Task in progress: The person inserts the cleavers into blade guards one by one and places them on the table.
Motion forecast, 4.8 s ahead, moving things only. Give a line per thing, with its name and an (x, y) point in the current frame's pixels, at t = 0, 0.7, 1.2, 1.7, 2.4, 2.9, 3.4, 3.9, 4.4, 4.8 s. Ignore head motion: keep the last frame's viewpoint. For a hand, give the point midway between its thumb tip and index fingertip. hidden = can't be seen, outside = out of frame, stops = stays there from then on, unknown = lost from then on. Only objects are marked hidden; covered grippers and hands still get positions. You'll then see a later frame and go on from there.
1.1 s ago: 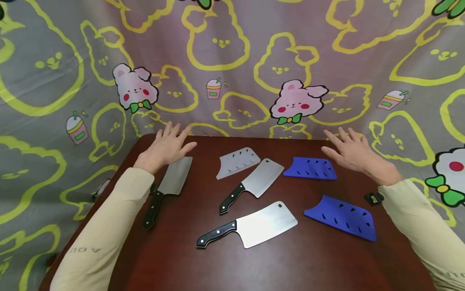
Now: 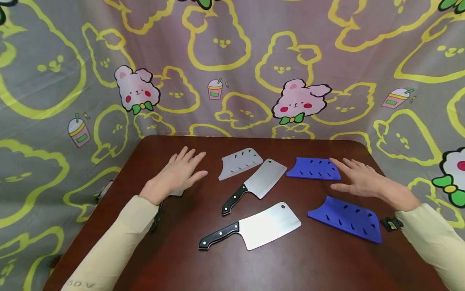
steel cleaver with black handle: (252, 230) (252, 230) (252, 230) (252, 230) (249, 227) (245, 197) (241, 168) (236, 161) stops
blue plastic blade guard: (347, 220) (347, 220) (347, 220) (346, 217) (341, 200) (337, 182) (336, 169) (336, 158) stops
left hand: (204, 164) (217, 186) (224, 218) (226, 234) (223, 225) (221, 197) (219, 175) (216, 168) stops
right hand: (331, 174) (341, 202) unknown

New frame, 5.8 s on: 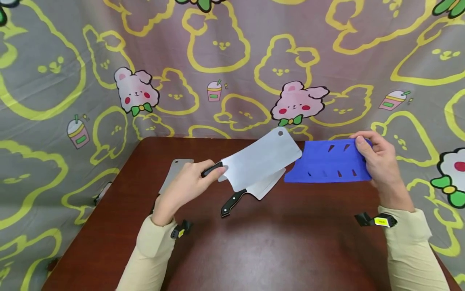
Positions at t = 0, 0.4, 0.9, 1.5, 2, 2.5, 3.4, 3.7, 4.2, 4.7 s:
steel cleaver with black handle: (237, 168) (237, 166) (235, 167) (233, 192) (230, 201) (238, 199) (254, 194) (256, 191) (255, 190) (264, 190)
blue plastic blade guard: (332, 161) (331, 161) (324, 165) (320, 172) (312, 181) (314, 183) (300, 189) (292, 192) (289, 189) (298, 190)
left hand: (219, 177) (220, 176) (219, 176) (213, 198) (208, 206) (218, 204) (236, 203) (242, 201) (242, 200) (243, 196)
right hand: (354, 139) (352, 139) (345, 142) (336, 144) (323, 149) (328, 153) (317, 162) (308, 165) (300, 164) (307, 168)

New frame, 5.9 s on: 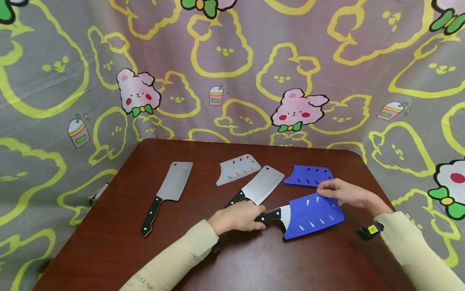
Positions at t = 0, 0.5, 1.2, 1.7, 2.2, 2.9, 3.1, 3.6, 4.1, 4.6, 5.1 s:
steel cleaver with black handle: (286, 215) (292, 224) stops
blue plastic blade guard: (314, 215) (318, 226) stops
blue plastic blade guard: (310, 175) (310, 175) (310, 175) (310, 175) (315, 177) (319, 181) (321, 181) (322, 185) (321, 187) (321, 185) (318, 179)
left hand: (263, 224) (268, 230) (255, 211) (241, 201) (238, 202) (235, 205) (233, 207) (231, 209) (229, 209) (229, 202) (231, 188)
right hand: (318, 195) (320, 204) (315, 184) (314, 176) (312, 174) (315, 180) (317, 181) (320, 182) (320, 183) (324, 180) (322, 174)

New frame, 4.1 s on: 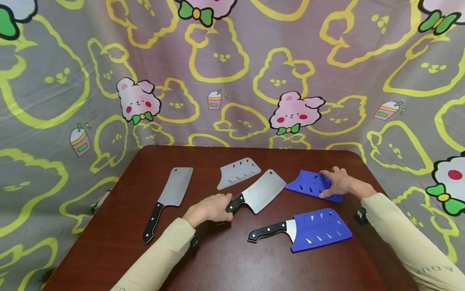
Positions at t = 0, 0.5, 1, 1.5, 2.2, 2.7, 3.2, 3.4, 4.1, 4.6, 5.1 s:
steel cleaver with black handle: (253, 198) (252, 193) (251, 185) (249, 173) (244, 164) (239, 157) (238, 157) (240, 158) (244, 167) (244, 186) (247, 185)
blue plastic blade guard: (314, 185) (315, 183) (310, 176) (319, 163) (329, 159) (333, 160) (332, 158) (332, 158) (337, 164) (338, 171) (338, 171)
left hand: (230, 212) (230, 205) (231, 191) (227, 176) (216, 168) (211, 163) (211, 163) (212, 164) (219, 170) (219, 183) (220, 183)
right hand: (320, 184) (324, 180) (321, 174) (331, 152) (354, 138) (361, 138) (362, 138) (362, 140) (367, 141) (368, 145) (364, 146)

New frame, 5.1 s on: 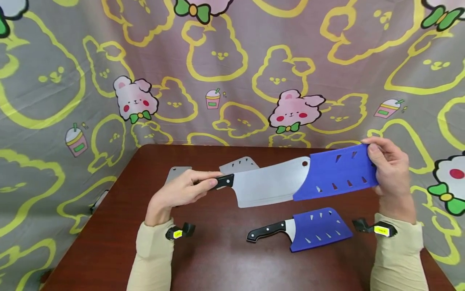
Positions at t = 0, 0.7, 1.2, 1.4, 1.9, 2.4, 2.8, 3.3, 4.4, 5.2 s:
steel cleaver with black handle: (246, 186) (244, 189) (257, 179) (256, 178) (258, 176) (258, 170) (263, 169) (268, 174) (279, 189) (282, 194)
blue plastic blade guard: (338, 171) (318, 178) (284, 170) (279, 168) hidden hidden (277, 180) (286, 179) (297, 191) (315, 197)
left hand: (219, 183) (215, 184) (237, 178) (236, 176) (236, 177) (236, 172) (235, 176) (242, 180) (250, 192) (222, 185)
right hand: (364, 145) (342, 149) (311, 150) (309, 150) (306, 155) (309, 158) (309, 156) (311, 160) (316, 180) (304, 173)

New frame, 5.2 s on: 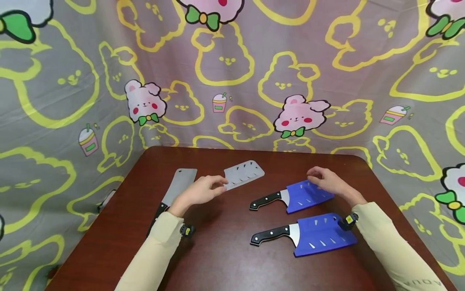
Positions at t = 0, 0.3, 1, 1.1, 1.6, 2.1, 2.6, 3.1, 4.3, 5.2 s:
steel cleaver with black handle: (171, 195) (171, 195) (171, 195) (171, 195) (171, 195) (189, 198) (189, 199) (191, 196) (187, 197) (206, 182)
translucent white blade guard: (243, 174) (243, 174) (243, 174) (243, 174) (251, 175) (251, 175) (251, 185) (251, 184) (249, 186) (278, 185)
left hand: (227, 187) (213, 187) (184, 198) (179, 204) (168, 218) (163, 216) (163, 216) (163, 214) (161, 213) (185, 189)
right hand: (308, 177) (296, 170) (267, 173) (265, 174) (260, 177) (257, 183) (255, 181) (251, 185) (249, 183) (272, 167)

